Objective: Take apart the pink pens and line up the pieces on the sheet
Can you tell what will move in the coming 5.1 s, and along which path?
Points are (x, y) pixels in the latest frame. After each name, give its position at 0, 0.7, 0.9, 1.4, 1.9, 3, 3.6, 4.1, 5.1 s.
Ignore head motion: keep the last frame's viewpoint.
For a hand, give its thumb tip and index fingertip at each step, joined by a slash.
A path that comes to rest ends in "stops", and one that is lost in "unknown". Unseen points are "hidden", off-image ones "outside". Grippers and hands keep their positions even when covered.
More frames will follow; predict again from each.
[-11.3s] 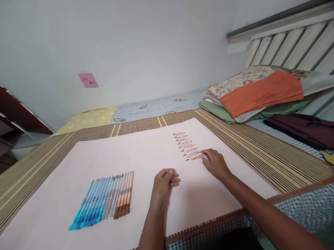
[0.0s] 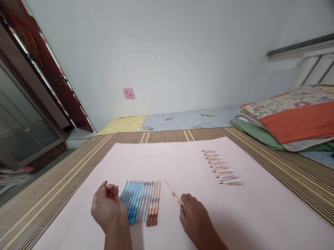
peach pen barrel: (174, 194) (176, 181) (178, 179) (179, 178) (181, 178) (180, 176) (180, 178) (179, 177) (170, 178)
peach pen cap with brown topper: hidden hidden hidden hidden hidden hidden hidden (200, 167) (192, 177)
left hand: (110, 185)/(108, 183) (158, 173)/(158, 173) (170, 179)/(170, 179) (177, 181)/(176, 179) (179, 178)/(178, 182) (180, 180)/(176, 174) (176, 177)/(176, 182) (174, 175)/(177, 183) (170, 174)/(171, 178)
right hand: (186, 210)/(180, 206) (189, 176)/(191, 180) (192, 174)/(193, 178) (187, 172)/(184, 175) (189, 172)/(187, 178) (189, 171)/(186, 172) (188, 171)/(184, 173) (193, 168)/(191, 169) (186, 175)/(185, 177)

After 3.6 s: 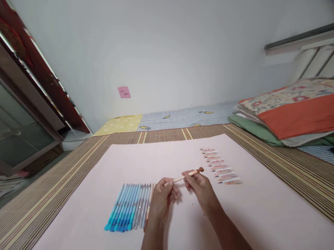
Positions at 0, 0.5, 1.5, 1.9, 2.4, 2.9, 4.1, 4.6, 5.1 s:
peach pen barrel: (178, 180) (177, 180) (167, 181) (167, 180) (166, 179) (173, 181) (175, 177) (176, 178) (173, 180)
peach pen cap with brown topper: hidden (198, 170) (190, 180) (197, 181) (193, 183) stops
white pen refill: hidden hidden (175, 175) (174, 174) (172, 174) (181, 178) (189, 175) (182, 178) (182, 179)
left hand: (174, 179)/(174, 185) (172, 178)/(175, 185) (167, 176)/(169, 180) (168, 176)/(169, 181) (166, 177)/(167, 179) (174, 180)/(173, 182) (173, 179)/(174, 176) (179, 181)/(177, 176) (178, 181)/(177, 178)
right hand: (186, 173)/(182, 175) (192, 169)/(189, 171) (184, 176)/(183, 178) (188, 177)/(193, 180) (180, 184)/(179, 185) (188, 172)/(185, 173) (197, 168)/(194, 168) (189, 172)/(186, 172) (187, 173)/(185, 171)

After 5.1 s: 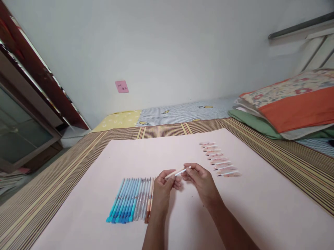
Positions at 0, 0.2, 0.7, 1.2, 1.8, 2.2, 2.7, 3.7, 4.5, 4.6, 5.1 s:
peach pen barrel: (172, 174) (176, 176) (186, 148) (184, 143) hidden hidden hidden hidden (185, 143) stops
white pen refill: (181, 172) (183, 175) (184, 148) (182, 143) (180, 143) (179, 144) (180, 144) stops
left hand: (176, 174)/(176, 172) (178, 177)/(178, 175) (169, 170)/(168, 170) (171, 170)/(172, 173) stops
right hand: (186, 167)/(184, 165) (183, 175)/(179, 170) (187, 147)/(187, 147) (188, 143)/(186, 144) (185, 144)/(183, 145) (185, 144)/(183, 145) (186, 143)/(184, 146) (187, 146)/(185, 146) (198, 141)/(194, 139) (199, 142)/(195, 140) (196, 143)/(192, 142)

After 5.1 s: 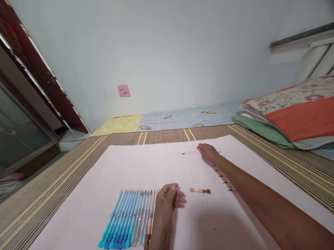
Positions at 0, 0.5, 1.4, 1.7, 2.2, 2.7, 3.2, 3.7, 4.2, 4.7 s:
peach pen cap with brown topper: (200, 190) (199, 190) (191, 154) stops
peach pen with brown topper: hidden hidden hidden hidden hidden hidden hidden (157, 219) (157, 214) (175, 194)
left hand: (177, 184)/(178, 186) (177, 183)/(178, 185) (178, 183)/(178, 187) (178, 184)/(179, 187) (178, 184)/(179, 187) (178, 184)/(180, 187) (179, 184)/(180, 187) (104, 191)/(104, 196) (102, 193)/(101, 198) (121, 185)/(121, 189)
right hand: (202, 151)/(197, 149) (205, 194)/(202, 191) (194, 153)/(193, 155) (192, 153)/(192, 156) (200, 151)/(193, 147) (194, 154)/(193, 153) (198, 158)/(192, 152) outside/(192, 243) outside/(152, 244) (188, 206)/(179, 205)

